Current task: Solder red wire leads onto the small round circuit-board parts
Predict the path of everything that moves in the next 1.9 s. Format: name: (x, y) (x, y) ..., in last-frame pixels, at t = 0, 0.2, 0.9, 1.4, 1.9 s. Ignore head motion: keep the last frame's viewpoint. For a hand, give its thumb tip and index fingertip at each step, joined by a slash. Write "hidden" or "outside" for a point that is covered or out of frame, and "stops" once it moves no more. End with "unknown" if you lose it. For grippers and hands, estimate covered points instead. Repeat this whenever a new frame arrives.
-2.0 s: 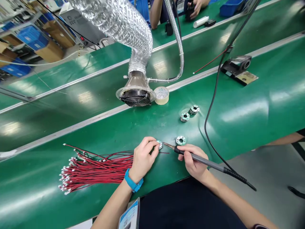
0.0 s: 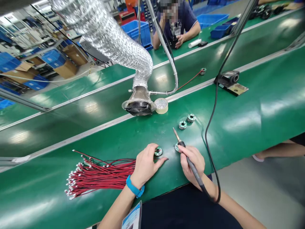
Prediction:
soldering iron: (189, 162) (186, 156) (182, 152) (183, 152) (186, 155)
round circuit-board part with wire lead: (158, 151) (158, 151) (98, 106) (104, 116) (104, 116)
left hand: (164, 156)/(160, 146) (163, 155)/(160, 146) (100, 110)/(95, 104) (135, 129)/(134, 126) (165, 154)/(163, 156)
right hand: (182, 154)/(178, 146) (178, 151)/(178, 141) (175, 148)/(174, 137) (176, 147)/(176, 136) (174, 150)/(176, 139)

